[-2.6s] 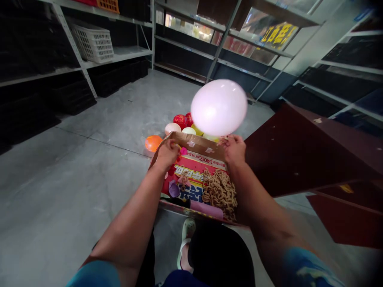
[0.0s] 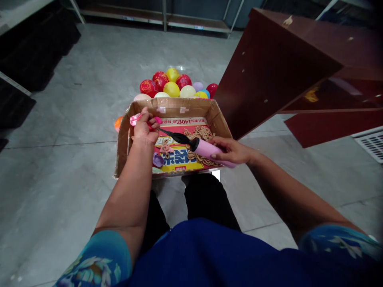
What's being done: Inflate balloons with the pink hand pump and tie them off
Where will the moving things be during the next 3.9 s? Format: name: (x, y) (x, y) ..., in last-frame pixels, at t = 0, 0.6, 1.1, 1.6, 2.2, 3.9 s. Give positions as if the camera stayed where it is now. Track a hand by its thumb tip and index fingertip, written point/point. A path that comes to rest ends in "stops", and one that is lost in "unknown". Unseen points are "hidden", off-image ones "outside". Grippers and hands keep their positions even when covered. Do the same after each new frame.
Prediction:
pink Happy Birthday balloon: (138, 120) (149, 126) (141, 130) (147, 129) (106, 104) (99, 101)
pink hand pump: hidden (195, 152) (190, 149) (190, 144) (178, 142) (179, 142)
left hand: (149, 109)/(146, 108) (151, 114)/(149, 114) (156, 117)/(157, 120) (157, 115)/(162, 124) (126, 102)/(130, 115) (131, 100)/(135, 114)

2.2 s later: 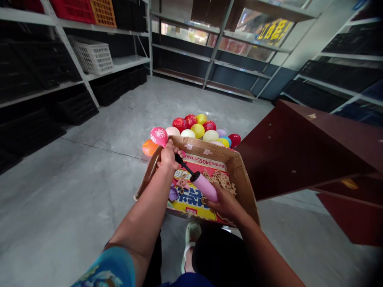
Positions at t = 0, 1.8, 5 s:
pink Happy Birthday balloon: (159, 136) (157, 135) (143, 129)
pink hand pump: (200, 183) (203, 183) (210, 186)
right hand: (207, 201)/(208, 190) (207, 200)/(204, 190) (219, 204)/(210, 190)

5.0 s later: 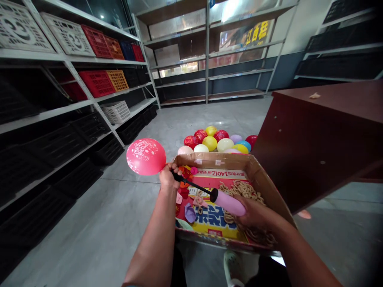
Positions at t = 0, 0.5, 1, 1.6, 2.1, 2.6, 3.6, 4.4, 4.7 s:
pink Happy Birthday balloon: (146, 157) (164, 155) (147, 157) (149, 156) (155, 157) (141, 155) (144, 157) (142, 154) (156, 158)
pink hand pump: (221, 199) (207, 195) (219, 199) (213, 196) (210, 195) (221, 199) hidden (219, 197) (209, 196)
left hand: (174, 165)/(169, 167) (187, 170)/(183, 172) (176, 167)/(172, 169) (179, 167)/(175, 169) (184, 170)/(180, 173) (174, 166)/(170, 168) (175, 167)/(172, 170) (173, 166)/(170, 170) (185, 171)/(181, 173)
right hand: (240, 220)/(227, 205) (219, 214)/(217, 202) (236, 220)/(227, 203) (229, 217)/(223, 205) (223, 213)/(218, 198) (238, 218)/(227, 205) unknown

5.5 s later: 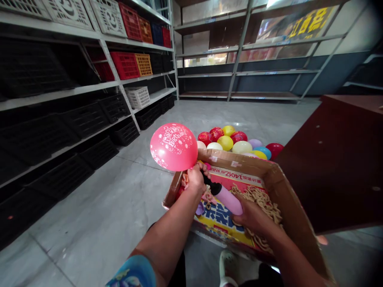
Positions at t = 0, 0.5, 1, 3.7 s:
pink Happy Birthday balloon: (174, 147) (157, 142) (177, 144) (283, 169)
pink hand pump: (224, 196) (237, 201) (222, 195) (229, 231)
left hand: (203, 166)/(200, 167) (191, 157)/(187, 159) (204, 165)/(201, 167) (248, 191)/(241, 200)
right hand: (235, 216)/(231, 203) (252, 221)/(243, 209) (233, 214)/(229, 201) unknown

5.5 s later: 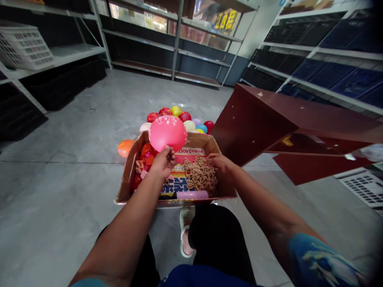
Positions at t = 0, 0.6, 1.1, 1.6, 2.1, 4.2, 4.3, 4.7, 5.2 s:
pink Happy Birthday balloon: (168, 133) (171, 135) (172, 135) (174, 136) (190, 148) (163, 139) (162, 144) (168, 137) (167, 140)
tan rubber band: hidden (186, 159) (176, 158) hidden hidden hidden hidden hidden hidden
left hand: (171, 145)/(171, 149) (176, 149)/(176, 154) (174, 150)/(175, 154) (178, 154)/(178, 160) (177, 157)/(179, 162) (167, 152)/(166, 158) (166, 152)/(165, 158) (166, 151)/(169, 158) (169, 153)/(168, 159)

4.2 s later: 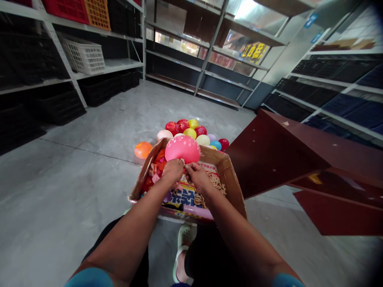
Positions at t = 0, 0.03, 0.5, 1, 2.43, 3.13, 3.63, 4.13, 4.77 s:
left hand: (184, 162)/(182, 167) (183, 162)/(182, 167) (183, 160)/(184, 168) (186, 163)/(184, 169) (188, 161)/(190, 168) (187, 161)/(189, 167) (189, 160)/(189, 167) (196, 169)/(192, 174) (185, 156)/(185, 162)
right hand: (184, 166)/(186, 170) (184, 166)/(186, 170) (188, 166)/(186, 168) (186, 164)/(189, 164) (191, 163)/(193, 166) (190, 164)/(191, 162) (191, 163)/(193, 165) (196, 161)/(198, 164) unknown

